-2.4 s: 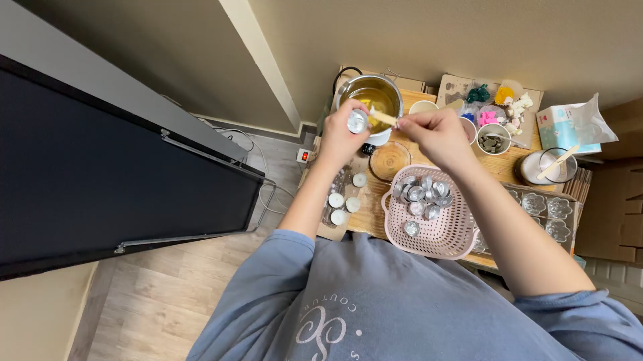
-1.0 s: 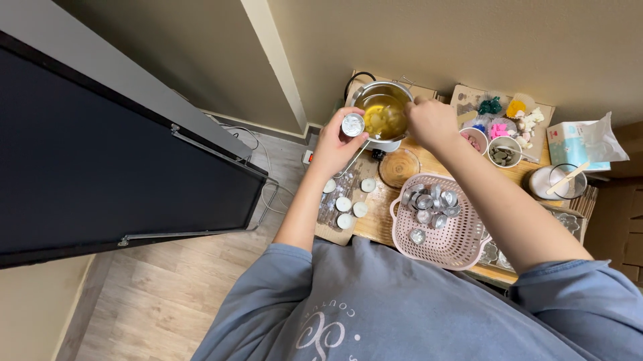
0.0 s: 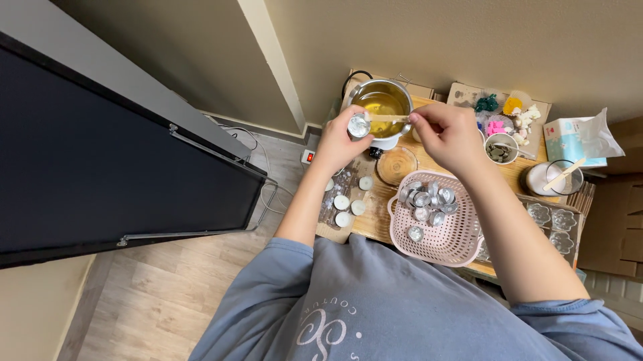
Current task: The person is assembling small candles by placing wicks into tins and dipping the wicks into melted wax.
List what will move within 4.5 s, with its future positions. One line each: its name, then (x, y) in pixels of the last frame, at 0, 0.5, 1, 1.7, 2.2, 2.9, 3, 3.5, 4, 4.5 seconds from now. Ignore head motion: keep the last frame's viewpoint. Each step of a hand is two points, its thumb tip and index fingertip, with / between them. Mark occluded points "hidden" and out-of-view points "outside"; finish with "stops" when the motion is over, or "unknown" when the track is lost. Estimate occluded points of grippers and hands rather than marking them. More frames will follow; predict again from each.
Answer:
empty aluminium tealight tin: (359, 126) (363, 132) (363, 136) (363, 139) (361, 137) (319, 152) (313, 155) stops
wooden craft stick: (389, 118) (383, 124) (375, 131) (388, 130) (383, 125) (379, 115) stops
left hand: (372, 136)/(365, 114) (370, 142)/(367, 120) (371, 149)/(373, 128) (374, 153)/(370, 130) (376, 148)/(364, 127) (337, 161)/(324, 144) (332, 162)/(319, 147) stops
right hand: (413, 118)/(416, 116) (405, 125)/(408, 122) (396, 128)/(398, 126) (416, 123)/(414, 127) (410, 124)/(409, 127) (393, 118)/(394, 119) (394, 119)/(394, 120) (397, 119)/(400, 121) (394, 120)/(394, 118) (401, 123)/(402, 125)

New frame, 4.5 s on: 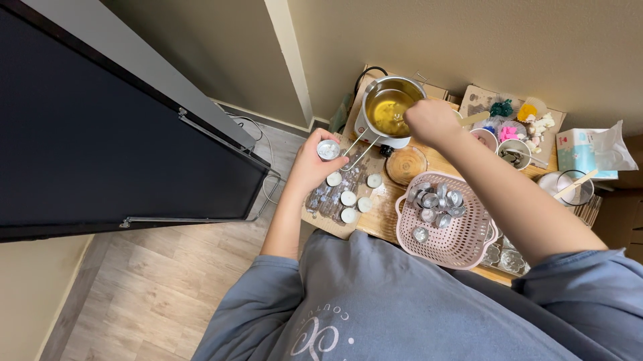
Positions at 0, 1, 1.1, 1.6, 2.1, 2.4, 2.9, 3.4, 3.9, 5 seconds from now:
empty aluminium tealight tin: (329, 150) (332, 149) (333, 149) (345, 155) (377, 172) (421, 207) (431, 225) (441, 245) stops
wooden craft stick: (399, 118) (419, 123) (419, 124) (417, 120) (412, 109) (429, 115) (460, 174) (448, 189) (451, 188) (539, 195)
white tealight in aluminium tin: (348, 199) (348, 199) (348, 199) (348, 199) (348, 199) (348, 199) (348, 199) (348, 199) (345, 200) (517, 232)
left hand: (347, 159)/(334, 143) (350, 159)/(338, 143) (352, 159)/(340, 143) (362, 167)/(349, 149) (385, 182)/(375, 161) (417, 218)/(423, 195) (428, 237)/(438, 216) (351, 206)/(342, 190) (349, 205)/(338, 190) (498, 244)/(509, 209)
right hand: (419, 124)/(419, 126) (435, 131)/(437, 128) (438, 134)/(443, 133) (437, 136)/(439, 137) (429, 121)/(432, 124) (448, 132)/(446, 133) (469, 199)/(461, 203) (463, 210)/(460, 216) (464, 211)/(461, 214) (556, 221)/(533, 232)

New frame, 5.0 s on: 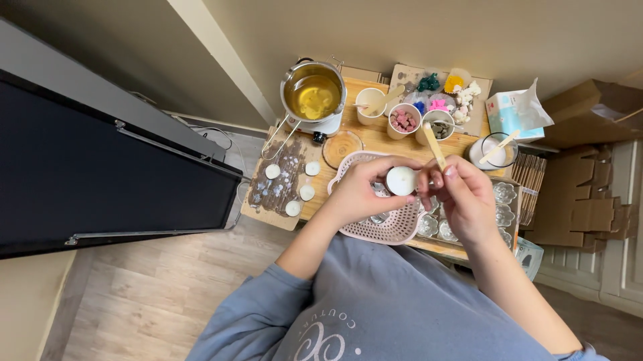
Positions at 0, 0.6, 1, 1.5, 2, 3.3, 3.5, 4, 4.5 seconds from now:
wooden craft stick: (435, 147) (414, 183) (410, 189) (406, 189) (400, 185) (389, 177) (392, 176) (388, 175) (395, 171)
white tealight in aluminium tin: (401, 180) (390, 173) (390, 182) (395, 183) (385, 178) (378, 175) (381, 174) (375, 176) (381, 171)
left hand: (411, 201)/(416, 166) (410, 188)/(406, 164) (398, 185)/(398, 171) (399, 187)/(399, 174) (400, 184)/(395, 174) (399, 181)/(389, 169) (400, 184)/(392, 171) (390, 190)/(388, 174) (398, 184)/(395, 170)
right hand: (452, 169)/(439, 184) (438, 197)/(435, 199) (432, 197)/(428, 202) (422, 195)/(418, 199) (416, 192)/(412, 193) (400, 180)/(397, 187) (403, 179)/(401, 184) (398, 182)/(398, 179) (405, 170)/(400, 180)

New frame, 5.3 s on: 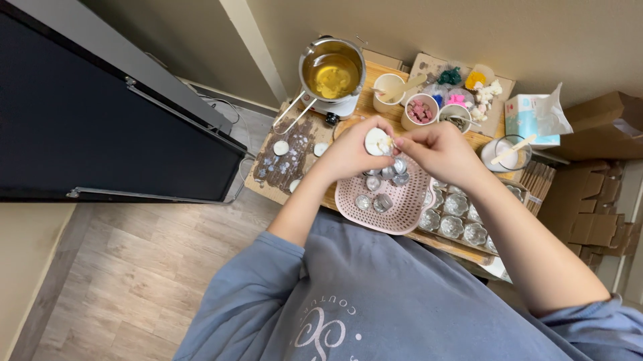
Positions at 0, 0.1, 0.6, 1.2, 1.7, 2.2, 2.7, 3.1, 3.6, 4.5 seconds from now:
wooden craft stick: (389, 142) (379, 128) (344, 84) (344, 84) (343, 77) (350, 68) (344, 83) (342, 100) (343, 92) (339, 96)
white tealight in aluminium tin: (378, 142) (367, 127) (336, 86) (322, 79) (310, 73) (317, 73) (332, 94) (333, 109) (334, 96) (318, 84)
left hand: (393, 162)/(391, 140) (378, 149)/(377, 124) (333, 100)/(336, 86) (321, 92)/(327, 78) (298, 80)/(303, 68) (320, 89)/(323, 70) (332, 110)/(342, 91) (326, 125)/(338, 112) (329, 113)/(334, 101) (316, 98)/(314, 81)
right hand: (399, 143)/(396, 150) (387, 127)/(387, 135) (348, 83)/(351, 93) (351, 83)/(357, 85) (362, 82)/(359, 78) (368, 67)/(377, 69) (363, 80)/(362, 75) (357, 93)/(353, 90) (353, 90)/(353, 90) (348, 99)/(357, 99)

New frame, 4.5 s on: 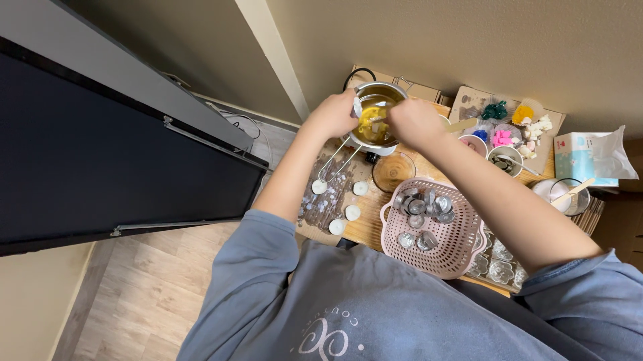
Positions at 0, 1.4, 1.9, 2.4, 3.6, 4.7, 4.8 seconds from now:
wooden craft stick: (379, 119) (383, 115) (385, 122) (388, 107) (381, 121) (380, 120) (384, 115)
white tealight in aluminium tin: (357, 106) (368, 118) (365, 117) (370, 111) (367, 116) (362, 115) (357, 115)
left hand: (355, 121)/(352, 103) (365, 130)/(363, 111) (354, 125)/(357, 112) (368, 130)/(377, 103) (364, 129)/(373, 106) (363, 131)/(369, 101) (358, 130)/(363, 100)
right hand: (388, 123)/(397, 123) (398, 118)/(400, 113) (398, 122)/(402, 117) (401, 111)/(406, 109) (401, 120)/(398, 124) (399, 120)/(394, 127) (405, 117)/(401, 122)

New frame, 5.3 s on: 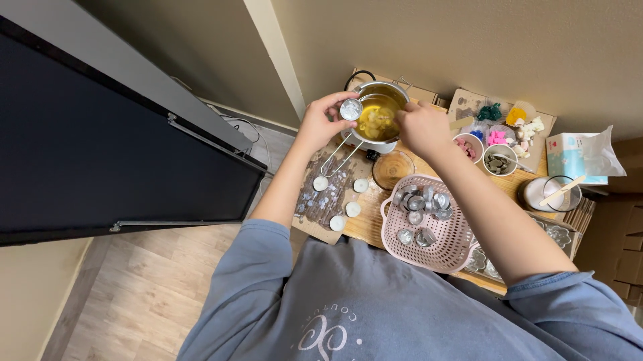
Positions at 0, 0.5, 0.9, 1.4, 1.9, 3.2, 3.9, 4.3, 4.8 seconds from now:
wooden craft stick: (390, 119) (392, 112) (396, 107) (405, 110) (439, 126) (454, 174) (442, 174) (452, 182) (433, 192)
white tealight in aluminium tin: (351, 109) (351, 118) (361, 106) (370, 93) (409, 173) (434, 215) stops
white tealight in aluminium tin: (353, 210) (353, 210) (353, 210) (353, 210) (353, 210) (353, 210) (415, 196) (409, 190) (413, 176)
left hand: (355, 127)/(356, 96) (359, 134)/(359, 105) (356, 100)/(363, 93) (357, 97)/(370, 86) (412, 188)/(413, 161) (355, 214)/(347, 188) (425, 206)/(415, 178) (433, 198)/(427, 183) (425, 188)/(418, 158)
right hand: (399, 122)/(403, 121) (408, 119)/(405, 118) (412, 110)/(414, 111) (422, 115)/(423, 117) (458, 139)/(455, 149) (459, 190)/(449, 192) (451, 189)/(441, 196) (470, 204)/(455, 196) (459, 210)/(453, 203)

